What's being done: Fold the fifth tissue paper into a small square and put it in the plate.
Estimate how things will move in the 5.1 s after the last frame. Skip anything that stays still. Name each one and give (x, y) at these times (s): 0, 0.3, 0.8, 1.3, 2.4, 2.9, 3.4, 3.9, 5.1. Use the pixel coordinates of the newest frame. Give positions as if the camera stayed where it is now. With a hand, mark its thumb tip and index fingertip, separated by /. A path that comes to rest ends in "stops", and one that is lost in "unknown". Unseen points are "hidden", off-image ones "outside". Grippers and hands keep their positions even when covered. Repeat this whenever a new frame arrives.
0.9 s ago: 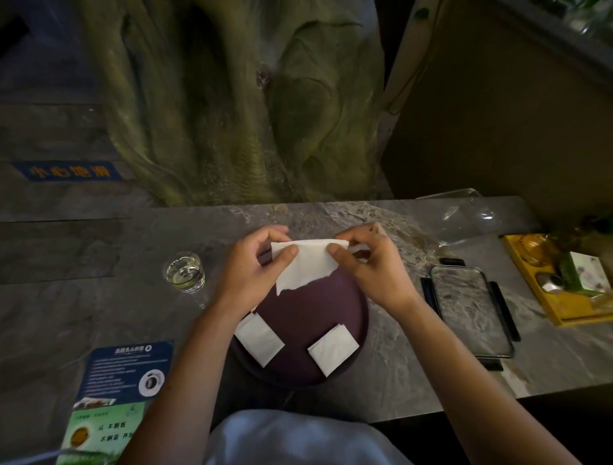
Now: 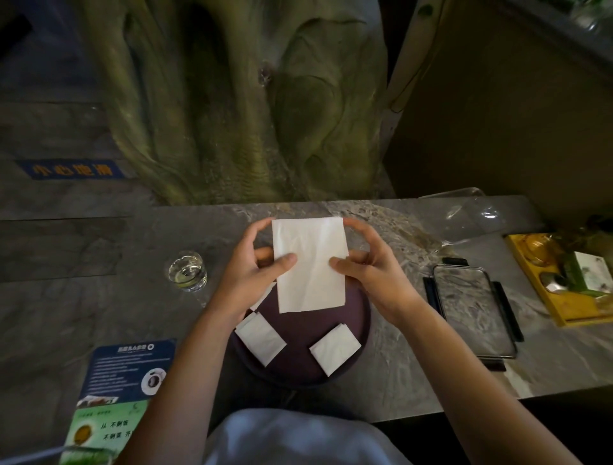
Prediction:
white tissue paper: (310, 265) (315, 254) (316, 251) (319, 258) (317, 260) (322, 265) (319, 266) (324, 295) (347, 292)
left hand: (296, 258)/(277, 218) (293, 256)/(275, 202) (296, 266)/(303, 232) (298, 252)/(297, 244) (304, 261)/(302, 227) (295, 261)/(302, 251) (292, 257)/(298, 258) (306, 288)/(302, 274) (333, 279)/(335, 275)
right hand: (333, 262)/(339, 223) (338, 251)/(350, 207) (331, 263)/(330, 238) (335, 247)/(336, 245) (324, 268)/(334, 235) (348, 262)/(339, 249) (346, 251)/(337, 248) (341, 299)/(346, 296) (356, 312)/(353, 311)

